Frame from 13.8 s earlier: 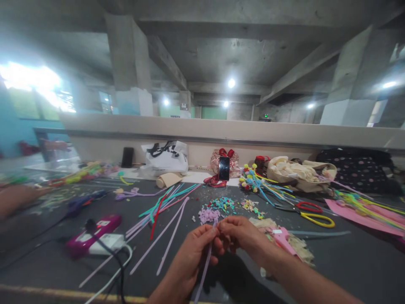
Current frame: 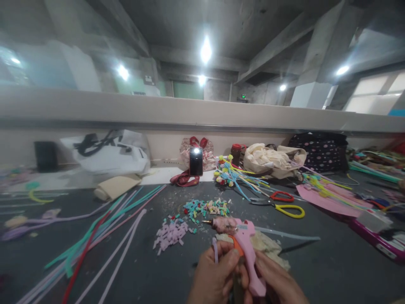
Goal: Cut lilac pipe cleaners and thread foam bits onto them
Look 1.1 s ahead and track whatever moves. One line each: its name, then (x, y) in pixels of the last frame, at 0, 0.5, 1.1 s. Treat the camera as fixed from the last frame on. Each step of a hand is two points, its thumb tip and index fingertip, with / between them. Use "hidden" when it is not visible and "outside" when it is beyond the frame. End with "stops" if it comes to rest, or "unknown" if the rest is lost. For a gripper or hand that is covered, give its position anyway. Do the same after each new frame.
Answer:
long lilac pipe cleaner: (216, 253) (215, 253) (207, 279)
left hand: (239, 250)/(237, 255) (239, 252)/(238, 254) (215, 247)/(220, 264)
right hand: (254, 259)/(242, 255) (252, 258)/(241, 264) (249, 254)/(241, 254)

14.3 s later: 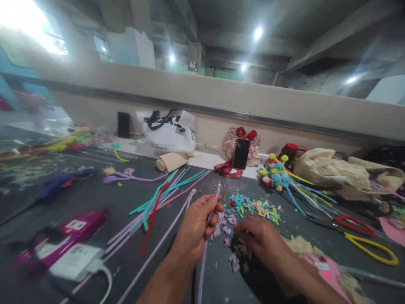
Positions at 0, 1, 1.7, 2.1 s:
long lilac pipe cleaner: (206, 245) (218, 243) (223, 248) (235, 230)
small lilac bit: hidden (237, 215) (237, 213) (244, 219)
left hand: (217, 200)/(219, 201) (233, 209)/(235, 218) (239, 214)/(238, 222) (247, 221)/(243, 226)
right hand: (240, 236)/(235, 239) (242, 219)/(240, 219) (254, 208)/(251, 206) (261, 216)/(255, 208)

